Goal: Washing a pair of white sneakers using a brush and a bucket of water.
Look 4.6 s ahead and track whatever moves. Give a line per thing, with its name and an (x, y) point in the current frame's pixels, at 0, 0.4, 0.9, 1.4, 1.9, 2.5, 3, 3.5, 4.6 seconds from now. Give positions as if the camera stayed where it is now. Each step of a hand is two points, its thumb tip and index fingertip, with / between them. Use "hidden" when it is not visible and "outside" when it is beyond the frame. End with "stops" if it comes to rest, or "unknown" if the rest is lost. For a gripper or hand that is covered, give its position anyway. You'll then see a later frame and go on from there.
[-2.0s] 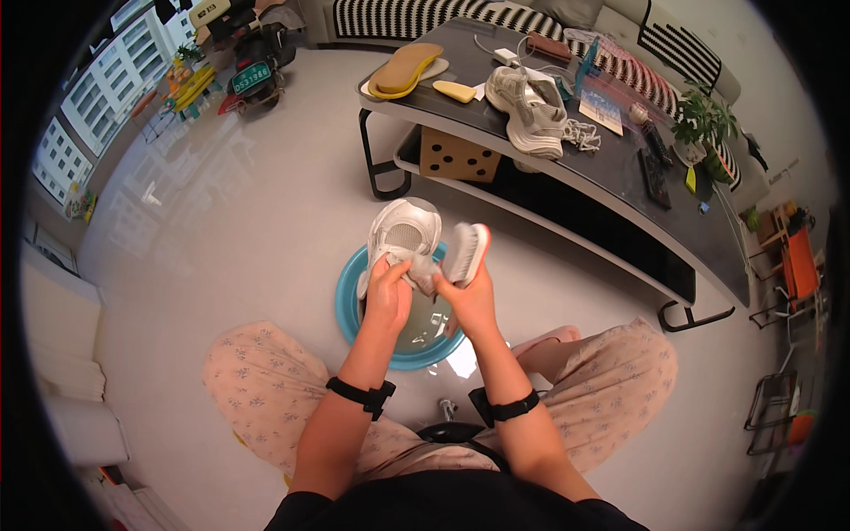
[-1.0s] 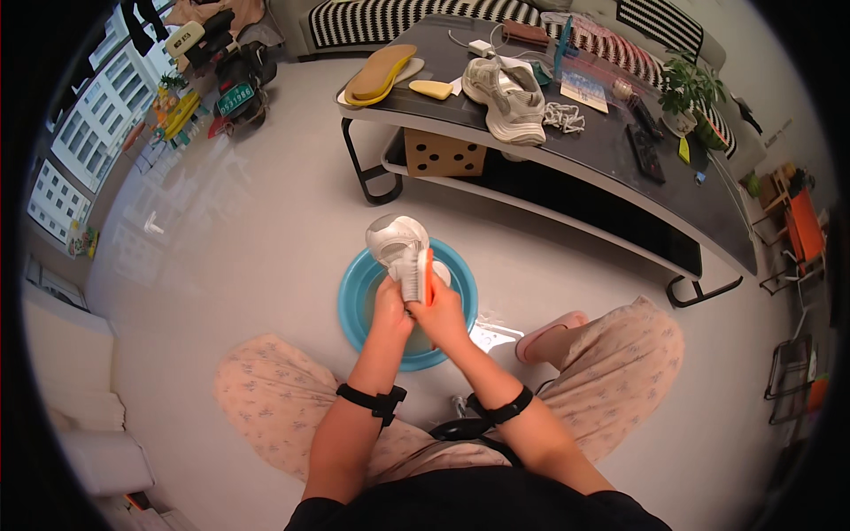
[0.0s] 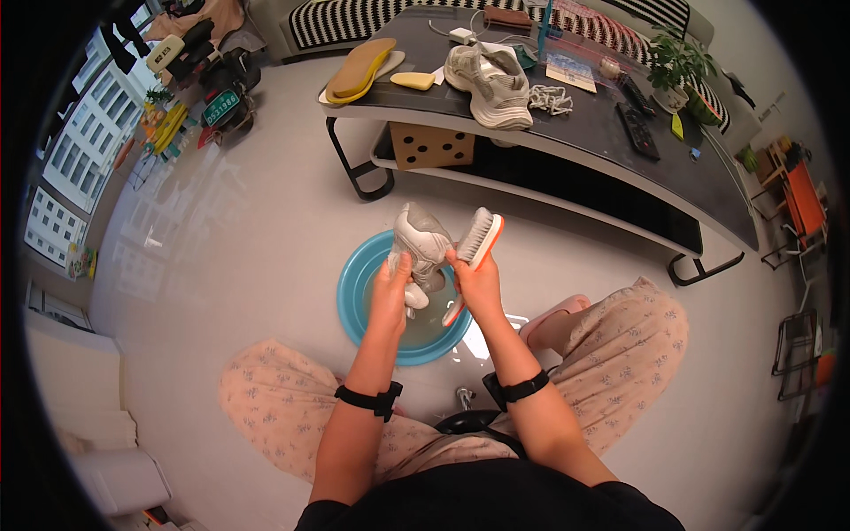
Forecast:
white sneaker: (421, 250) (407, 254) (401, 265) (398, 265) (395, 247) (411, 265) (395, 278) (389, 276) (382, 277)
orange scrub brush: (475, 252) (455, 251) (446, 266) (449, 265) (458, 246) (465, 256) (448, 272) (443, 277) (429, 284)
left hand: (401, 251)/(413, 253) (397, 250)/(401, 243) (384, 249)/(393, 245) (376, 250)/(386, 245) (379, 227)/(388, 226) (399, 253)/(403, 248) (385, 266)/(388, 259) (370, 263)/(375, 257) (366, 265)/(373, 257)
right hand: (448, 250)/(456, 248) (434, 259)/(476, 213) (429, 265)/(434, 230) (432, 266)/(417, 235) (430, 243)/(441, 206) (440, 253)/(443, 220) (426, 270)/(422, 239) (422, 282)/(416, 253) (412, 279)/(402, 252)

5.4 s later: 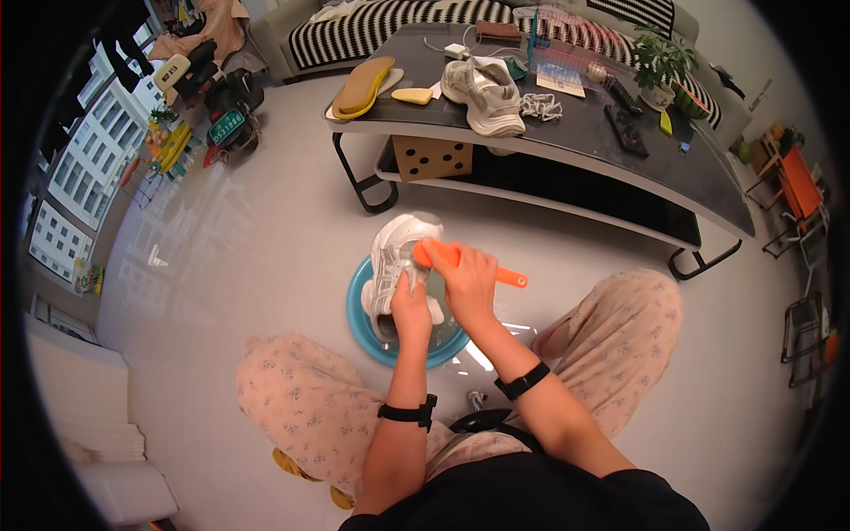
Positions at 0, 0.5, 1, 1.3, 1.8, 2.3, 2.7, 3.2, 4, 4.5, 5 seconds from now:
white sneaker: (396, 262) (408, 261) (407, 262) (401, 266) (431, 260) (406, 272) (414, 290) (411, 293) (430, 272) (420, 280) (429, 275)
orange scrub brush: (461, 263) (456, 270) (463, 269) (456, 274) (484, 246) (450, 271) (448, 281) (452, 286) (464, 270) (451, 276) (464, 269)
left hand: (417, 276)/(414, 264) (421, 283)/(419, 264) (418, 283)/(412, 264) (416, 283)/(409, 263) (423, 269)/(426, 255) (386, 263)/(400, 259) (396, 269)/(410, 261) (381, 271)/(393, 262) (422, 263)/(413, 256) (396, 265)/(404, 262) (428, 276)/(421, 261)
right hand: (448, 268)/(428, 242) (445, 271)/(425, 246) (444, 266)/(437, 237) (438, 273)/(432, 243) (459, 247)/(481, 219) (423, 286)/(440, 245) (433, 317)/(431, 248) (441, 315)/(439, 259) (437, 280)/(440, 258) (426, 288)/(430, 261) (439, 276)/(443, 258)

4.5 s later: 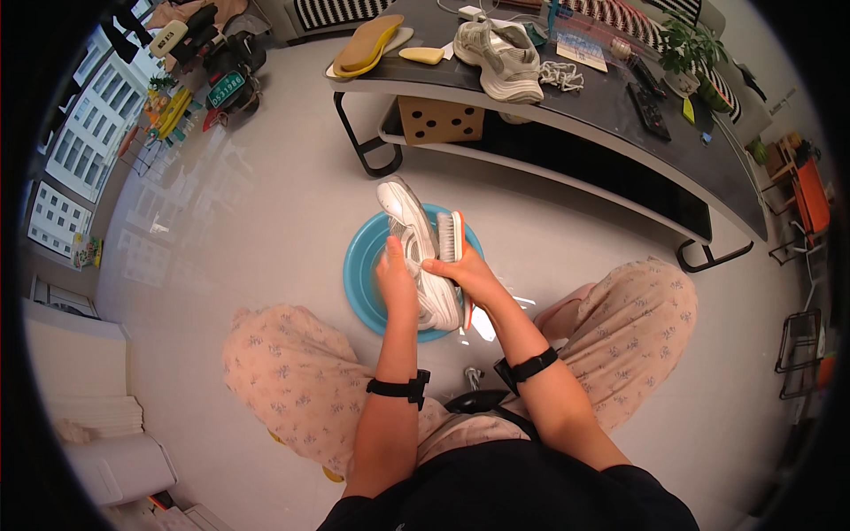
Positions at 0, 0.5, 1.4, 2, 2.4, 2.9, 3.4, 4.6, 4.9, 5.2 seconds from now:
white sneaker: (420, 252) (429, 247) (408, 242) (407, 247) (411, 247) (415, 243) (394, 247) (372, 256) stops
orange scrub brush: (453, 250) (467, 243) (453, 247) (450, 243) (449, 251) (445, 249) (441, 257) (441, 261) (439, 261) (457, 253)
left hand: (395, 235)/(404, 232) (428, 248)/(422, 231) (414, 249)/(411, 236) (412, 245)/(409, 232) (399, 238)/(411, 230) (397, 238)/(414, 230) (382, 242)/(400, 232) (347, 246)/(360, 235) (366, 246)/(372, 234) (374, 245)/(377, 233)
right hand: (425, 261)/(431, 232) (440, 249)/(445, 229) (436, 247)/(431, 220) (436, 250)/(434, 217) (440, 262)/(428, 228) (437, 255)/(428, 230) (429, 264)/(414, 237) (428, 271)/(419, 244) (435, 262)/(421, 237) (449, 256)/(433, 232)

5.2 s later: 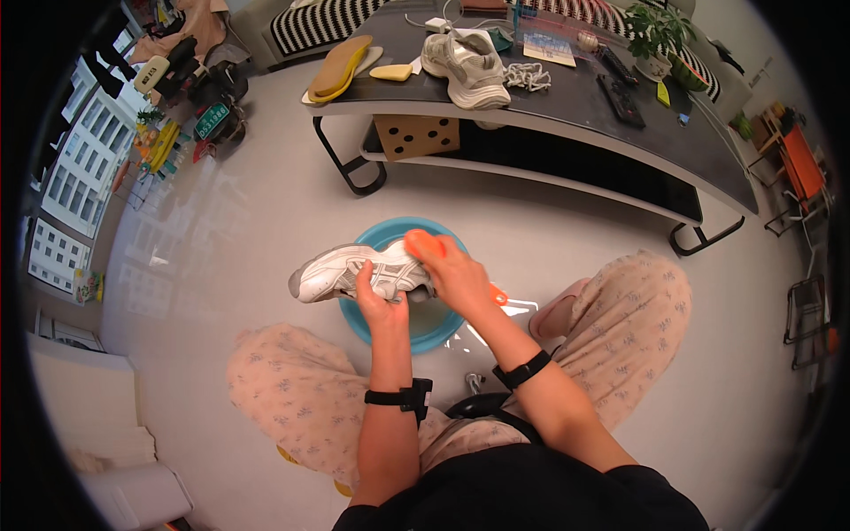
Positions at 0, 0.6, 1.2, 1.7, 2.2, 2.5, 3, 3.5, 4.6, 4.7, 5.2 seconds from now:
white sneaker: (363, 271) (361, 273) (367, 268) (369, 268) (370, 269) (372, 271) (370, 270) (364, 271) (380, 273) (377, 270) (379, 265)
orange scrub brush: (444, 260) (446, 258) (458, 246) (458, 252) (459, 251) (458, 254) (459, 255) (439, 248) (441, 265) (442, 265) (436, 260)
left hand: (362, 259)/(365, 248) (358, 262)/(360, 249) (367, 263)/(371, 246) (375, 263)/(379, 247) (377, 263)/(382, 247) (380, 267)/(382, 250) (381, 267)/(382, 248) (370, 266)/(373, 250) (397, 272)/(393, 252) stops
right hand: (436, 264)/(418, 242) (435, 263)/(417, 241) (425, 247)/(469, 206) (426, 248)/(471, 213) (424, 248)/(469, 212) (425, 251)/(470, 215) (423, 251)/(468, 215) (423, 255)/(440, 221) (425, 266)/(413, 233) stops

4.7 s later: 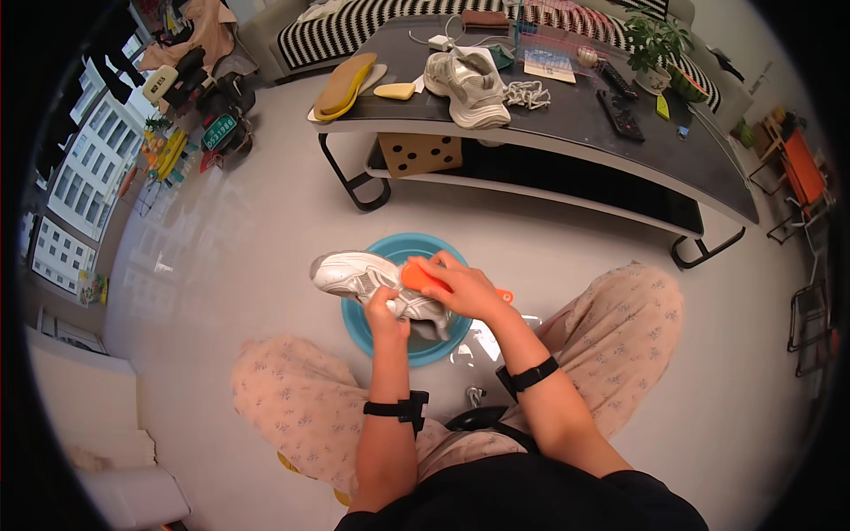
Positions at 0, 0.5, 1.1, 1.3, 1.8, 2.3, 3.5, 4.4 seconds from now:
white sneaker: (379, 285) (380, 281) (370, 281) (381, 273) (404, 286) (406, 272) (386, 258) (402, 264)
orange scrub brush: (441, 281) (435, 277) (462, 265) (464, 257) (418, 276) (433, 263) (426, 276) (447, 324)
left hand: (392, 287)/(389, 268) (395, 285)/(393, 270) (352, 275)/(357, 262) (369, 263)/(393, 252) (395, 268)/(406, 261) (388, 275)/(399, 267) (359, 278)/(368, 264) (393, 264)/(397, 282)
right hand: (426, 285)/(414, 253) (422, 285)/(412, 252) (436, 268)/(447, 244) (434, 265)/(448, 242) (412, 283)/(426, 244) (429, 271)/(435, 238) (421, 281)/(429, 247) (430, 259)/(414, 281)

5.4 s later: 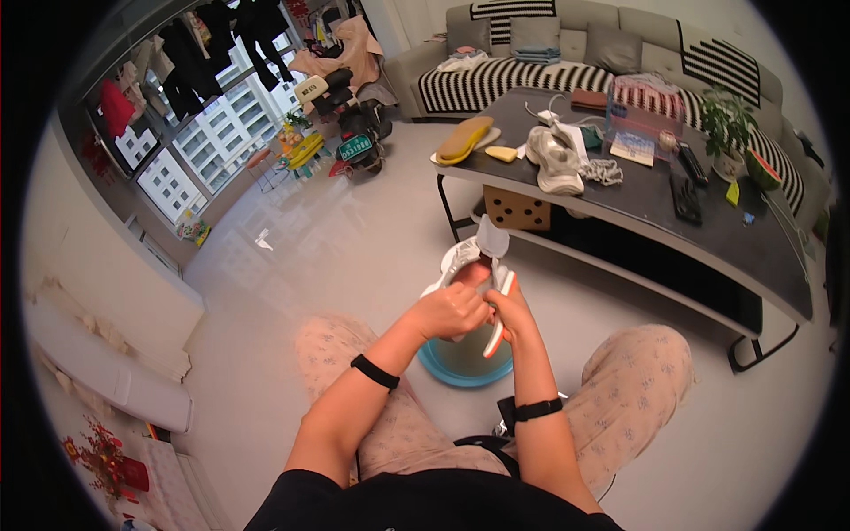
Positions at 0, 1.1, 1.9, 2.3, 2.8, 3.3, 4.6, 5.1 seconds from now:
white sneaker: (465, 265) (481, 271) (479, 309) (473, 312) (477, 315) (475, 333) (477, 331) (470, 331)
orange scrub brush: (499, 309) (534, 284) (502, 343) (498, 346) (500, 327) (513, 293) (495, 354) (475, 353)
left hand: (483, 307)/(469, 307) (467, 289)/(463, 282) (470, 326)/(468, 319) (465, 333)/(459, 318) (462, 348)/(461, 335) (455, 349)/(456, 338) (470, 359)/(448, 332) (463, 348)/(443, 335)
right hand: (479, 290)/(496, 269) (523, 291)/(535, 272) (490, 322)/(492, 325) (488, 335)/(490, 336) (488, 327)/(495, 331) (504, 294)/(505, 291) (500, 364)/(502, 361) (483, 364)/(478, 357)

